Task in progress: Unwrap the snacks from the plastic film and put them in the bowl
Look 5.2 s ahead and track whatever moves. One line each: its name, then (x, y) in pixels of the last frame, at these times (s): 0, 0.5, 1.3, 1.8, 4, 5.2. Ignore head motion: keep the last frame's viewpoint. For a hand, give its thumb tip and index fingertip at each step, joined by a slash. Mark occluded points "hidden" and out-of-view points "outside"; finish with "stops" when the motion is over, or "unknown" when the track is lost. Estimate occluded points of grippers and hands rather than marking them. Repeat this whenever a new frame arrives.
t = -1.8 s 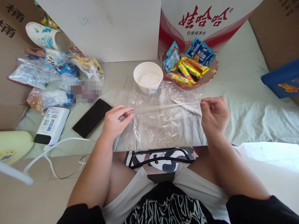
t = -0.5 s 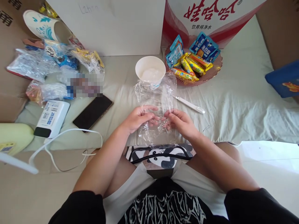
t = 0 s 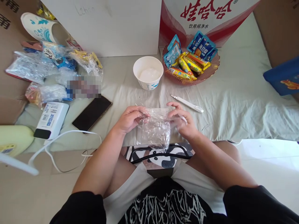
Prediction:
clear plastic film: (155, 126) (155, 118) (158, 119) (157, 110) hidden (148, 74)
brown cocoa snack packet: (84, 87) (84, 87) (84, 87) (84, 87) (84, 87) (122, 115)
clear plastic film: (85, 87) (85, 87) (85, 87) (85, 87) hidden (126, 107)
left hand: (145, 115)/(146, 116) (147, 113)/(143, 105) (148, 114)/(146, 111) (146, 111)/(140, 104) (146, 55)/(149, 55) (113, 106)/(118, 99)
right hand: (166, 119)/(168, 121) (164, 114)/(170, 99) (168, 112)/(168, 112) (167, 114)/(171, 104) (174, 112)/(170, 104) (166, 117)/(166, 111)

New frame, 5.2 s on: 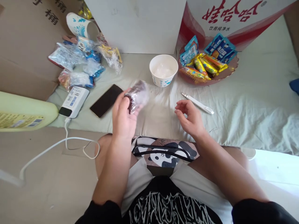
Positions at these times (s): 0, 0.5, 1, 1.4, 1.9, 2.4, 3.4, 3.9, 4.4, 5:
brown cocoa snack packet: (135, 98) (177, 104) (172, 102) (168, 111) (160, 100) (159, 98) (166, 108) (166, 111) (171, 97) (170, 97)
clear plastic film: (139, 96) (176, 107) (173, 103) (168, 111) (162, 101) (160, 99) (170, 110) (166, 111) (171, 98) (168, 101)
white utility knife: (198, 103) (198, 103) (198, 103) (198, 103) (195, 101) (181, 100) (197, 99) stops
left hand: (128, 90)/(133, 87) (169, 91)/(172, 102) (173, 119)/(172, 105) (166, 117)/(165, 103) (162, 106)/(156, 93) (159, 105)/(157, 90) (165, 112)/(164, 103) (160, 105)/(160, 104) (150, 99)/(148, 86) (147, 108)/(147, 110)
right hand: (175, 111)/(176, 105) (180, 107)/(183, 101) (177, 109)/(174, 104) (166, 120)/(173, 103) (190, 104)/(195, 95) (183, 106)/(181, 111) (200, 104)/(201, 101) (176, 114)/(172, 105) (197, 103)/(196, 96) (201, 108)/(198, 111)

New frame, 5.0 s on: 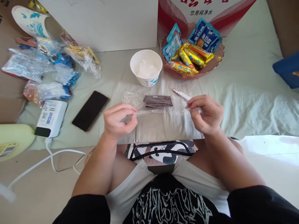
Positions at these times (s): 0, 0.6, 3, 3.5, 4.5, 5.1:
brown cocoa snack packet: (158, 101) (158, 112) (213, 83) (190, 35) (198, 37) (198, 37)
clear plastic film: (156, 106) (157, 125) (158, 120) (158, 122) (153, 139) (154, 114)
left hand: (135, 115)/(136, 117) (150, 125)/(149, 112) (139, 102)/(138, 104) (145, 106)/(143, 110) (142, 121)/(140, 120) (121, 88)/(128, 89)
right hand: (191, 108)/(189, 112) (168, 121)/(165, 124) (222, 70)/(212, 70) (185, 43)/(199, 40) (168, 113)/(165, 98) (183, 97)/(181, 90)

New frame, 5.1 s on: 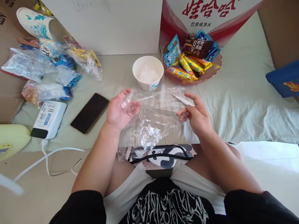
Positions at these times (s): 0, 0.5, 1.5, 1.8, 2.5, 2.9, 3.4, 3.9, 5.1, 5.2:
clear plastic film: (154, 118) (146, 123) (150, 119) (146, 121) (154, 113) (161, 136) (152, 132) (155, 114) (155, 127) (154, 125)
left hand: (124, 93)/(130, 93) (126, 114)/(124, 93) (130, 120)/(128, 108) (124, 114)/(122, 106) (124, 112)/(120, 110) (124, 108)/(119, 113) (120, 98)/(139, 101) (152, 119)/(154, 112) (138, 129)/(150, 125) (143, 123)/(148, 116)
right hand: (183, 103)/(181, 96) (181, 105)/(179, 101) (177, 112)/(179, 95) (178, 110)/(178, 103) (192, 100)/(192, 105) (200, 107)/(187, 111) (157, 133)/(163, 133) (164, 117)/(164, 115) (162, 121)/(164, 109) (163, 119)/(165, 109)

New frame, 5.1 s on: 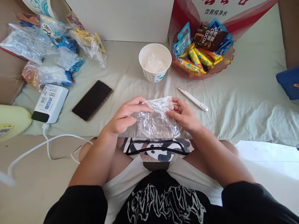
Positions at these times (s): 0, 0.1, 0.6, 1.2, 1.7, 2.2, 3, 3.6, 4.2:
clear plastic film: (158, 118) (157, 116) (158, 109) (158, 110) (160, 113) (161, 101) (163, 111) (178, 73) hidden
left hand: (141, 118)/(153, 116) (146, 113)/(152, 107) (144, 105)/(132, 79) (151, 108)/(151, 105) (151, 110)/(150, 110) (140, 98)/(135, 88) (163, 109)/(162, 110) (144, 106)/(147, 105) (131, 104)/(134, 104)
right hand: (165, 113)/(167, 102) (167, 111)/(169, 102) (168, 111)/(174, 111) (169, 109)/(171, 108) (173, 107)/(175, 112) (169, 110)/(173, 110) (164, 115)/(168, 105) (173, 76)/(182, 79) unknown

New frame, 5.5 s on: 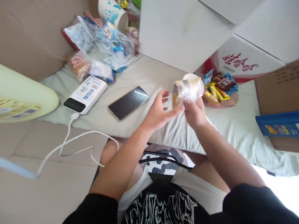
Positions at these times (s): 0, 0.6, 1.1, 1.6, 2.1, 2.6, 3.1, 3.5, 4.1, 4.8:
white utility knife: (213, 126) (213, 126) (208, 116) (199, 120) (197, 120) (199, 118) (206, 113) (215, 115) stops
yellow snack packet with dark stripe: (186, 91) (182, 120) (170, 109) (172, 110) (177, 112) (167, 103) (176, 118) (179, 123) (180, 120) (182, 121)
clear plastic film: (189, 90) (183, 121) (173, 112) (175, 111) (180, 113) (170, 105) (179, 120) (180, 125) (178, 120) (186, 119)
left hand: (184, 108)/(173, 96) (195, 128)/(188, 114) (188, 114)/(180, 104) (185, 113)/(175, 105) (194, 115)/(181, 109) (184, 104)/(171, 100) (188, 120)/(183, 111) (179, 128)/(194, 114) (166, 110)/(168, 107) (187, 127)/(180, 122)
right hand: (184, 103)/(180, 94) (194, 124)/(192, 116) (206, 121)/(207, 114) (197, 121)/(192, 118) (195, 122)/(190, 118) (197, 121)/(192, 118) (204, 117)/(203, 112) (195, 126)/(191, 121) (209, 120)/(208, 117) (194, 129)/(191, 126)

